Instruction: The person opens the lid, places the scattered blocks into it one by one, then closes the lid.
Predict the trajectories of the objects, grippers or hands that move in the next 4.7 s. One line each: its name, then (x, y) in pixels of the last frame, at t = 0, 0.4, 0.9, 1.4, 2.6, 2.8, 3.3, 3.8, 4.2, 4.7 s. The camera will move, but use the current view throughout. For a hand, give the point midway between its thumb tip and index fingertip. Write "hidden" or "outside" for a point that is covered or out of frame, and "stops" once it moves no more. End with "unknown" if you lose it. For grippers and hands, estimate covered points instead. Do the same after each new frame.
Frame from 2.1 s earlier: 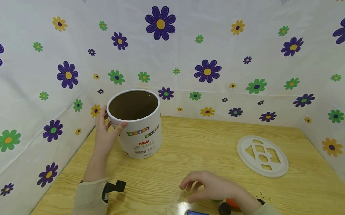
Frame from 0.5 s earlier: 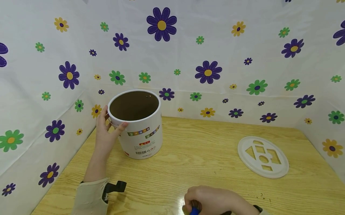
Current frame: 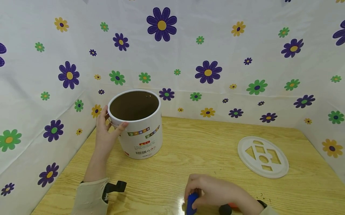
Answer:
blue rectangular block: (191, 204) (185, 187) (175, 159) (162, 128) (147, 111) (147, 112) hidden hidden hidden hidden
right hand: (189, 201) (186, 184) (176, 155) (164, 125) (149, 110) (148, 111) (151, 113) (163, 130) (181, 148) (199, 171)

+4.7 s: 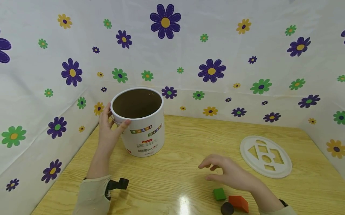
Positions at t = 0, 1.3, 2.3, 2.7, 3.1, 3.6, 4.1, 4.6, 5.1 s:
green cube block: (219, 194) (219, 193) (203, 174) (191, 162) (178, 143) (164, 118) (151, 108) (146, 108) (145, 109)
right hand: (202, 171) (214, 193) (201, 175) (190, 162) (178, 143) (164, 119) (152, 108) (147, 107) (146, 109)

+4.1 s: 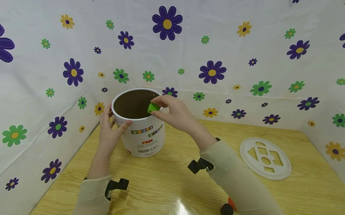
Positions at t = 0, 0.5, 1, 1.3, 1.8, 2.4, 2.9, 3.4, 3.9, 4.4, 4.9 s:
right hand: (153, 108) (149, 108) (148, 109) (148, 110) (161, 120) (188, 143) (206, 163) (220, 186) (224, 205) (222, 207) (220, 203)

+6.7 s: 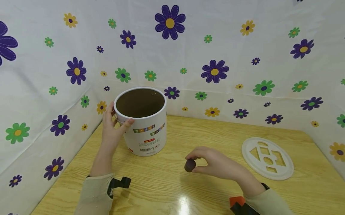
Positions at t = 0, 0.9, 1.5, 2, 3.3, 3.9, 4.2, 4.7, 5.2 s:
dark brown cylinder block: (190, 165) (167, 132) (156, 107) (150, 104) hidden hidden hidden hidden hidden
right hand: (189, 164) (168, 131) (155, 109) (150, 108) (151, 110) (164, 127) (176, 138) (196, 153) (212, 172)

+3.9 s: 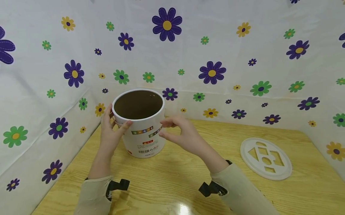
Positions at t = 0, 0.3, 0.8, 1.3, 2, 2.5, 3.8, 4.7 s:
red triangular block: (236, 204) (236, 204) (236, 204) (236, 204) (236, 204) (236, 204) (211, 176) (176, 129)
right hand: (162, 128) (174, 139) (194, 154) (210, 172) (232, 190) (237, 197) (211, 175) (178, 130)

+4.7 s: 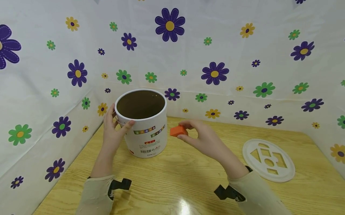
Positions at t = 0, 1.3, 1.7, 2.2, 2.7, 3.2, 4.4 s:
red triangular block: (178, 131) (149, 111) (151, 112) (151, 108) hidden hidden hidden
right hand: (180, 130) (148, 109) (148, 110) (148, 108) (152, 110) (168, 123) (252, 147)

